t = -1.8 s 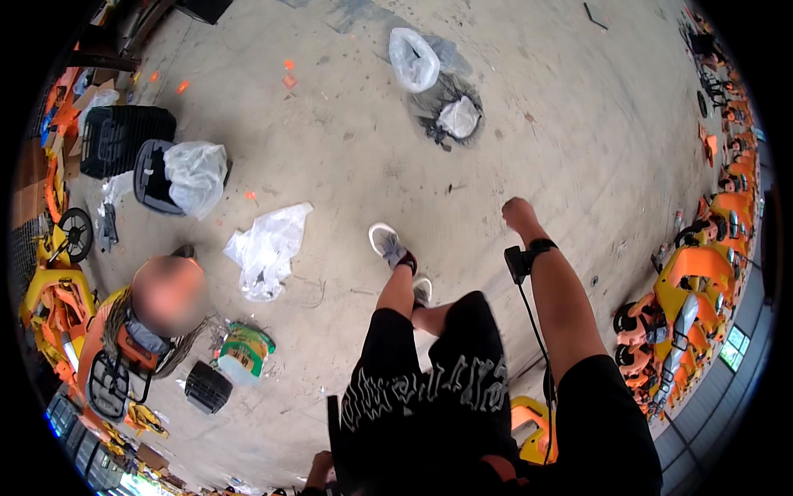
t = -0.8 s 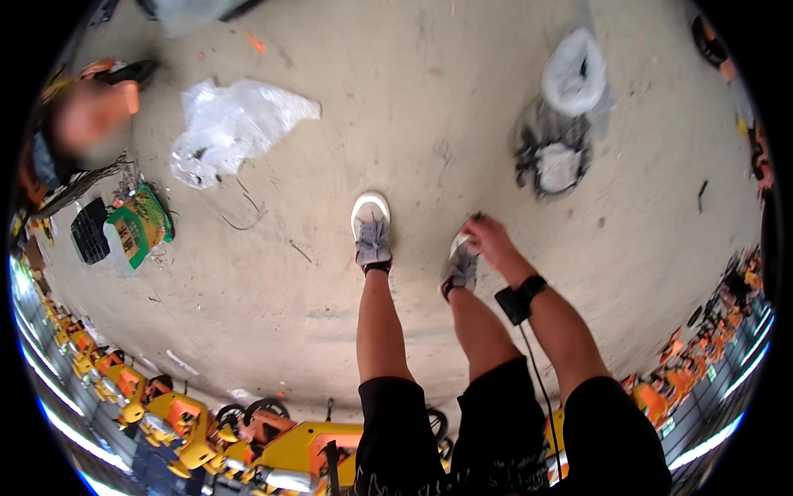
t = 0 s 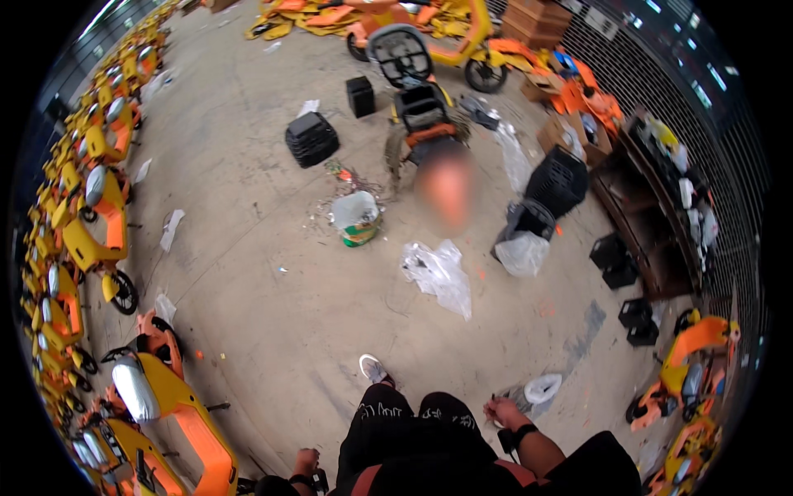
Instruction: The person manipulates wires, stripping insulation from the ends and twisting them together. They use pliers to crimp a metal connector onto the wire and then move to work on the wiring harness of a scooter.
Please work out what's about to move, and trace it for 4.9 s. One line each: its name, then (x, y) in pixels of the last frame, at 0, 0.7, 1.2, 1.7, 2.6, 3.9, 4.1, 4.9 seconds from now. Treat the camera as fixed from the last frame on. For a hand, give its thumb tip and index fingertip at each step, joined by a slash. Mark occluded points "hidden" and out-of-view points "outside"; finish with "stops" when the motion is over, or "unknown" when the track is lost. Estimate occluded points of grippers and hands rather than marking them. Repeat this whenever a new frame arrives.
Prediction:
short thin wire piece: (492, 398) (371, 258) hidden hidden hidden (337, 152) (329, 156) (333, 148)
left hand: (320, 456)/(319, 459) (280, 427)/(284, 430) (232, 362)/(235, 365) (206, 220)/(207, 223) (337, 50)/(336, 51) (340, 150)/(339, 148) (339, 150)/(339, 149) (343, 147)/(346, 149)
right hand: (488, 401)/(486, 405) (368, 261)/(367, 266) (377, 209)/(376, 214) (377, 229)/(377, 232) (340, 165)/(341, 168) (331, 146)/(332, 150) (322, 154)/(321, 157) (326, 158)/(327, 163)

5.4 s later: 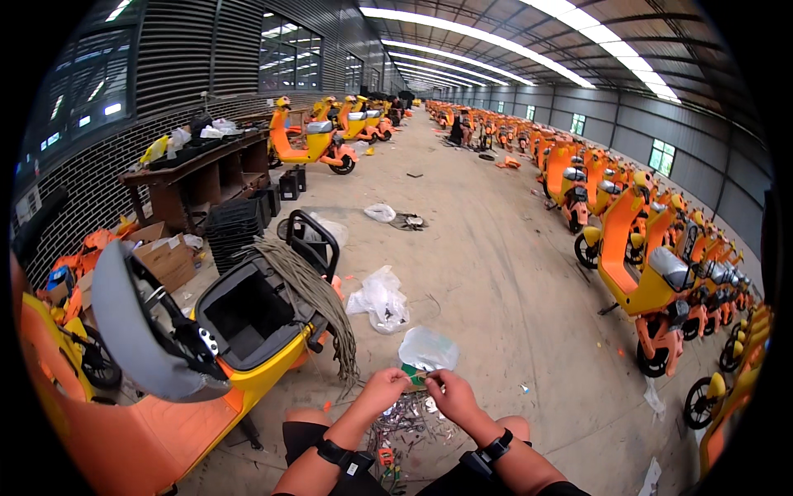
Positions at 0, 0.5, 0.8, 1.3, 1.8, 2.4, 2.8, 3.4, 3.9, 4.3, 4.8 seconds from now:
short thin wire piece: (416, 376) (419, 362) (410, 373) (397, 391) (410, 404) (404, 385) (390, 385) (386, 392) (406, 401) (420, 413) (418, 406)
left hand: (409, 379)/(409, 381) (410, 353)/(409, 357) (406, 386)/(406, 391) (399, 401)/(405, 405) (407, 405)/(408, 410) (398, 396)/(401, 385) (386, 393)/(388, 383) (379, 395)/(380, 399) (403, 406)/(407, 408) (408, 418)/(412, 412) (412, 409)/(413, 399)
right hand: (429, 384)/(433, 378) (426, 377)/(433, 349) (407, 400)/(394, 370) (417, 398)/(403, 385) (421, 404)/(417, 396) (409, 387)/(409, 395) (394, 388)/(400, 393) (400, 417)/(391, 394) (424, 404)/(415, 395) (426, 413)/(420, 418) (427, 408)/(423, 414)

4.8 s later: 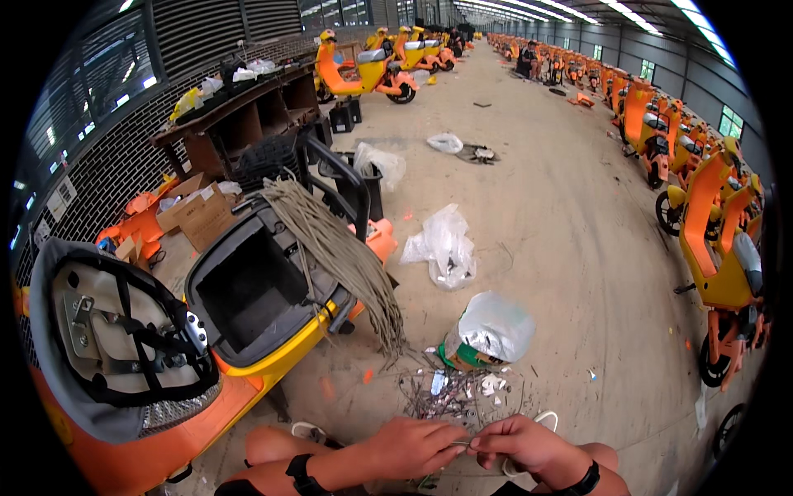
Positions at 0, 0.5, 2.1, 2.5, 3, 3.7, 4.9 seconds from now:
short thin wire piece: (466, 443) (465, 446) (446, 448) (458, 441) (457, 440) (443, 439) (453, 438)
left hand: (456, 449)/(461, 435) (454, 450)/(456, 441) (441, 450)/(441, 454) (445, 454)/(448, 447) (448, 450)/(452, 438) (437, 442)/(443, 442) (443, 452)/(445, 444)
right hand: (478, 445)/(469, 451) (473, 441)/(464, 448) (458, 452)/(455, 445) (464, 443)/(456, 451) (463, 443)/(459, 447) (457, 454)/(453, 442) (457, 439)/(449, 450)

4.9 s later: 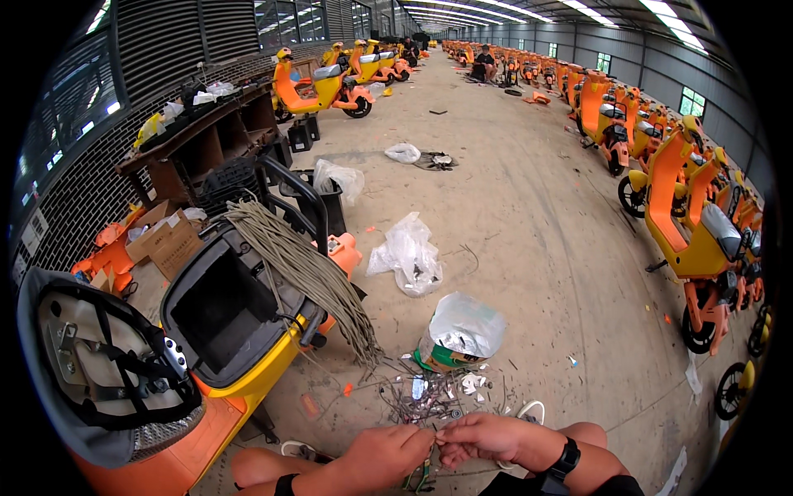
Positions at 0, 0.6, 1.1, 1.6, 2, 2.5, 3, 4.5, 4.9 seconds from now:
right hand: (441, 436)/(435, 448) (439, 431)/(448, 416) (435, 457)/(431, 440) (437, 445)/(439, 447) (432, 431)/(430, 444) (429, 436)/(427, 442) (440, 453)/(435, 436) (431, 441)/(430, 424) (448, 451)/(438, 442)

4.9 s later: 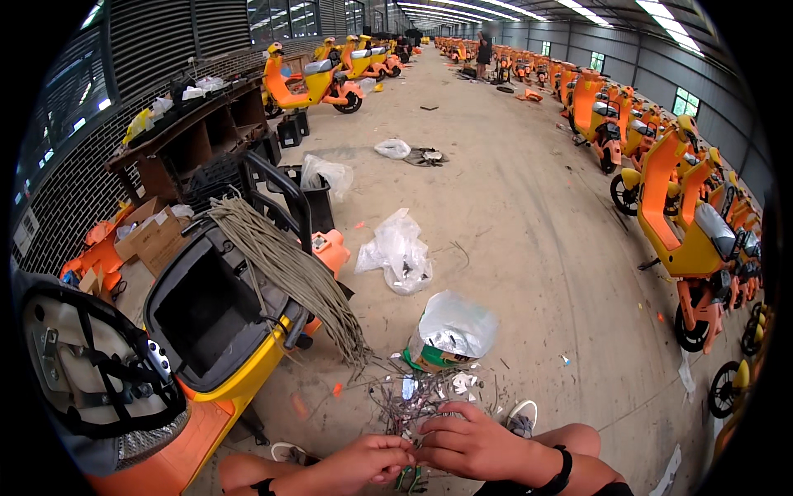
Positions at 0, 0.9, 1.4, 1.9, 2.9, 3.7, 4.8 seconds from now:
short thin wire piece: (414, 449) (428, 441) (416, 448) (416, 448) (423, 444) (418, 455) (413, 433)
left hand: (407, 458)/(416, 457) (424, 452)/(427, 441) (410, 451)/(413, 450) (412, 456)/(418, 456) (417, 455)/(417, 442) (410, 452)/(415, 460) (409, 445)/(411, 444)
right hand: (440, 458)/(430, 449) (434, 445)/(431, 450) (433, 459)/(426, 444) (437, 454)/(427, 445) (426, 446)/(425, 449) (432, 457)/(427, 448) (429, 458)/(425, 429)

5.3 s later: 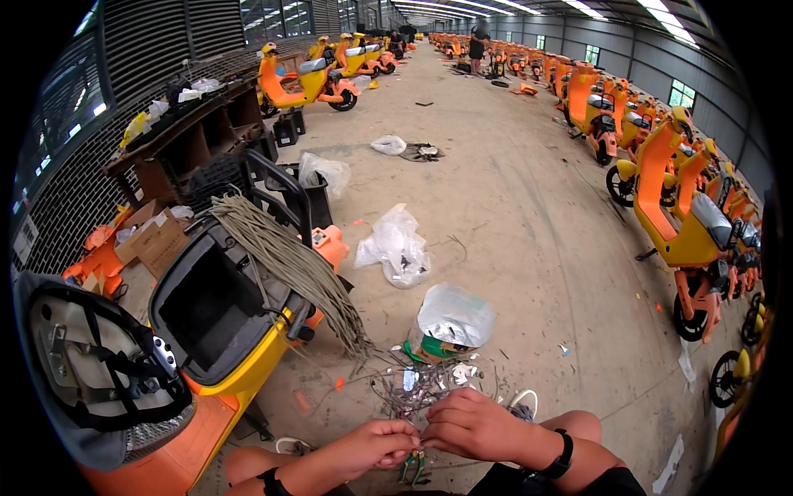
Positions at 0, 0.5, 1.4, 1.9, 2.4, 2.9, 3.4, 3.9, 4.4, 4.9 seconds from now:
left hand: (415, 443)/(420, 446) (414, 443)/(417, 446) (417, 438)/(416, 431) (415, 454)/(421, 456) (420, 448)/(416, 444) (421, 441)/(418, 431) (410, 438)/(415, 438) (415, 442)/(418, 441) (420, 436)/(415, 426) (412, 433)/(410, 430)
right hand: (435, 444)/(430, 434) (430, 443)/(431, 434) (426, 436)/(426, 429) (437, 459)/(428, 442) (425, 432)/(431, 447) (425, 431)/(428, 440) (431, 445)/(422, 430) (431, 441)/(429, 434) (426, 426)/(426, 435) (426, 427)/(428, 433)

